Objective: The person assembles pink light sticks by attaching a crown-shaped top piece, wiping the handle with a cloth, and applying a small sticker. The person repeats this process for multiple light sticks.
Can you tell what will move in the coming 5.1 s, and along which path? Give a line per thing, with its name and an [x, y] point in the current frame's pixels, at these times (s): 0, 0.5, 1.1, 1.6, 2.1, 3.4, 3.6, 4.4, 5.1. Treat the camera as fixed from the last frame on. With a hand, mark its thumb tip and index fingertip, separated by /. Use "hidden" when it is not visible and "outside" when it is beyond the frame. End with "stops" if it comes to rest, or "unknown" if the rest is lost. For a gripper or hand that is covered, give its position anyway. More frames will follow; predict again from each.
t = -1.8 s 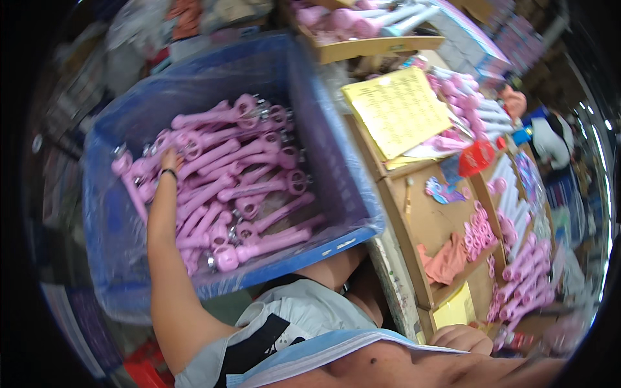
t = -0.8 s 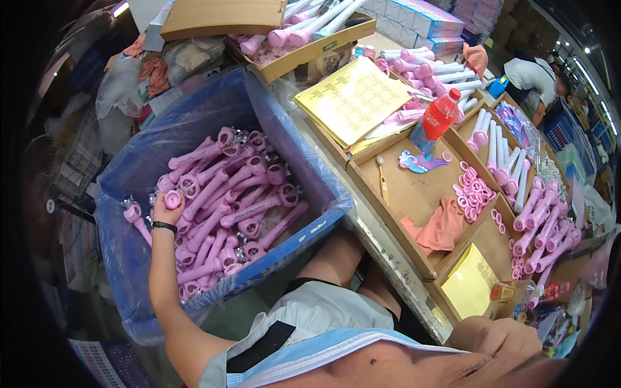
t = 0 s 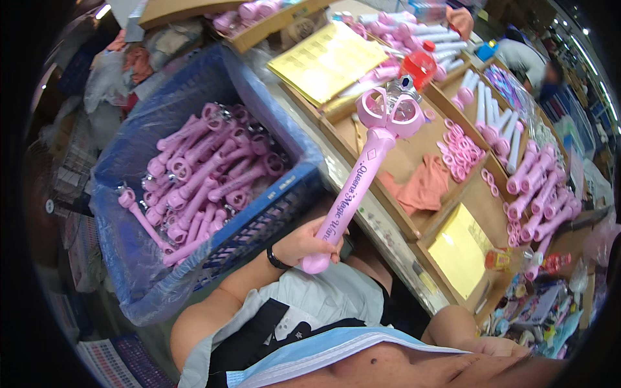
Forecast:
pink light stick with silver crown: [369, 163] [358, 172] [383, 179] [372, 200] [359, 198] [365, 206] [365, 204] [368, 206] [375, 205]
left hand: [335, 251]/[346, 232] [338, 254]/[344, 231] [342, 267]/[350, 240] [331, 202]/[365, 189] [341, 177]/[375, 197] [349, 183]/[378, 207] [349, 182]/[379, 204] [355, 184]/[377, 214] [355, 197]/[378, 200]
right hand: outside [517, 311]/[514, 302] outside [347, 237]/[361, 220] [432, 171]/[432, 174] [401, 187]/[403, 178] [382, 196]/[380, 181] [381, 214]/[372, 203] [390, 211]/[381, 202]

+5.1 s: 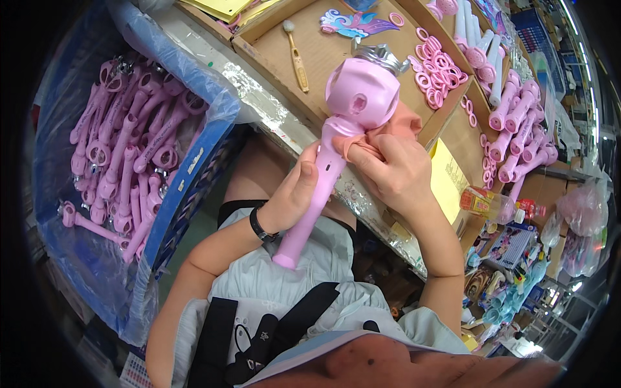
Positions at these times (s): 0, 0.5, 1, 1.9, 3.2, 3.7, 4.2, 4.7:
pink light stick with silver crown: [331, 158] [327, 154] [318, 146] [320, 129] [331, 150] [335, 140] [341, 143] [348, 140]
orange wiping cloth: [398, 124] [393, 131] [393, 127] [389, 128] [393, 133] [381, 155] [387, 133] [382, 159]
left hand: [301, 162]/[332, 143] [293, 139]/[338, 151] [282, 129]/[335, 156] [282, 157]/[327, 182] [290, 209]/[327, 218] [279, 176]/[321, 207] [314, 235]/[327, 192] [287, 208]/[312, 179]
right hand: [353, 165]/[340, 157] [350, 170]/[336, 161] [337, 161]/[327, 148] [376, 152]/[374, 131] [356, 153]/[344, 131] [331, 200]/[311, 199] [362, 162]/[344, 144] [332, 219]/[314, 217]

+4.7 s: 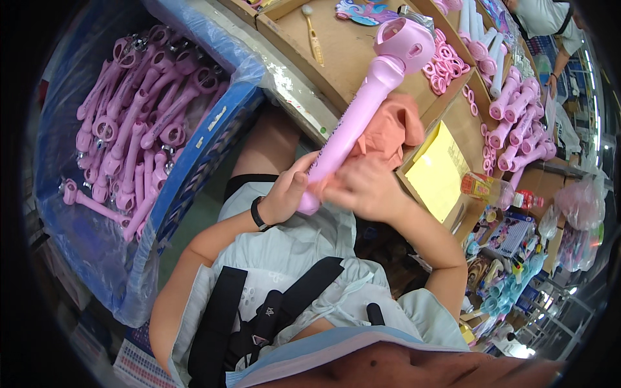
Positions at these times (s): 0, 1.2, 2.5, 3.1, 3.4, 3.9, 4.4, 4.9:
pink light stick with silver crown: [359, 113] [362, 110] [352, 106] [348, 106] [343, 102] [345, 101] [350, 104] [352, 102]
orange wiping cloth: [390, 131] [416, 112] [413, 107] [419, 108] [417, 110] [386, 116] [373, 140] [374, 135]
left hand: [300, 172]/[322, 151] [318, 181]/[326, 151] [313, 176]/[327, 171] [302, 168]/[326, 168] [284, 158]/[326, 161] [289, 152]/[322, 165] [306, 143]/[339, 156] [308, 141]/[339, 153]
right hand: [341, 188]/[325, 184] [327, 170]/[342, 137] [471, 96]/[462, 90] [474, 108]/[472, 95] [464, 98]/[461, 85] [336, 152]/[321, 142] [328, 192]/[315, 188] [333, 187]/[320, 185]

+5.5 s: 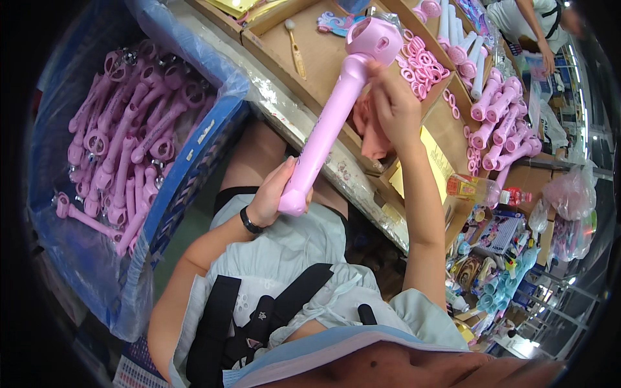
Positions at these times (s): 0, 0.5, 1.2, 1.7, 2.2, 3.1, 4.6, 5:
pink light stick with silver crown: [340, 105] [342, 110] [319, 122] [303, 122] [311, 157] [311, 171] stops
orange wiping cloth: [370, 121] [373, 110] [361, 138] [365, 143] [373, 167] [373, 168] [374, 170] [377, 157]
left hand: [286, 158]/[311, 174] [300, 187]/[308, 171] [311, 205]/[297, 152] [309, 99]/[321, 93] [328, 173]/[321, 130] [310, 131]/[332, 162] [322, 192]/[327, 142] [330, 193]/[321, 132]
right hand: [368, 93]/[360, 77] [383, 70]/[386, 46] [304, 168]/[341, 151] [344, 178]/[370, 149] [341, 176]/[378, 144] [352, 168]/[383, 130] [342, 174]/[375, 148] [336, 180]/[371, 142]

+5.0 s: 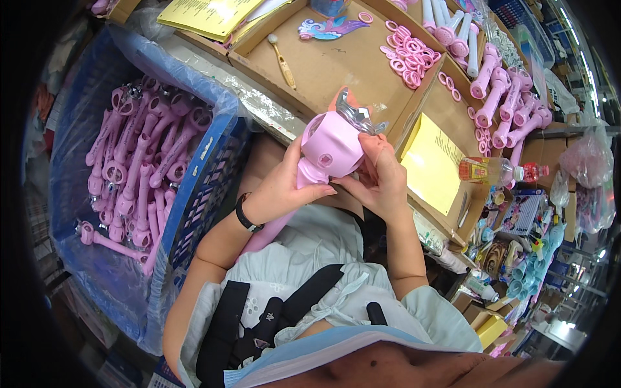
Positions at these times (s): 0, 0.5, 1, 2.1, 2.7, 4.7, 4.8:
pink light stick with silver crown: [310, 175] [312, 172] [310, 174] [315, 170] [305, 173] [280, 125] [284, 122]
orange wiping cloth: [372, 150] [379, 149] [375, 149] [378, 156] [375, 163] [368, 102] [368, 102]
left hand: [330, 192]/[315, 135] [332, 190]/[314, 130] [328, 186]/[299, 121] [325, 174]/[313, 123] [320, 185]/[299, 117] [240, 125]/[295, 115] [279, 131]/[298, 118]
right hand: [336, 179]/[361, 136] [340, 181]/[351, 146] [341, 175]/[356, 143] [343, 168]/[358, 150] [334, 186]/[334, 177] [283, 227]/[285, 203] [286, 214]/[295, 191]

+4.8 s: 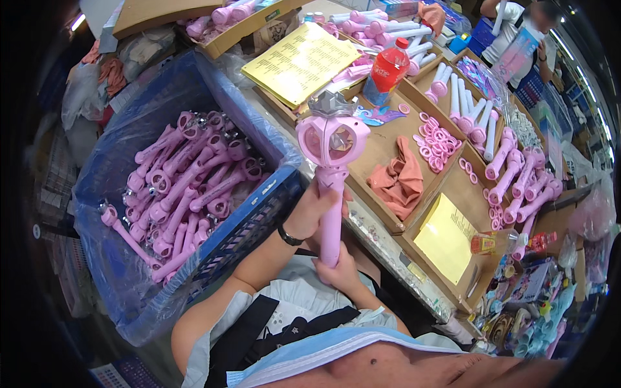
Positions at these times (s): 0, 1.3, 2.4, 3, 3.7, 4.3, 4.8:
pink light stick with silver crown: [331, 184] [315, 191] [274, 201] stops
left hand: [330, 187]/[344, 182] [277, 166]/[328, 155] [236, 193]/[281, 173] [230, 193]/[277, 174] stops
right hand: [314, 261]/[326, 245] [307, 283]/[307, 260] [450, 220]/[455, 211] [451, 219]/[457, 209] [452, 220]/[455, 208] [454, 215]/[454, 207] [454, 215]/[453, 210]

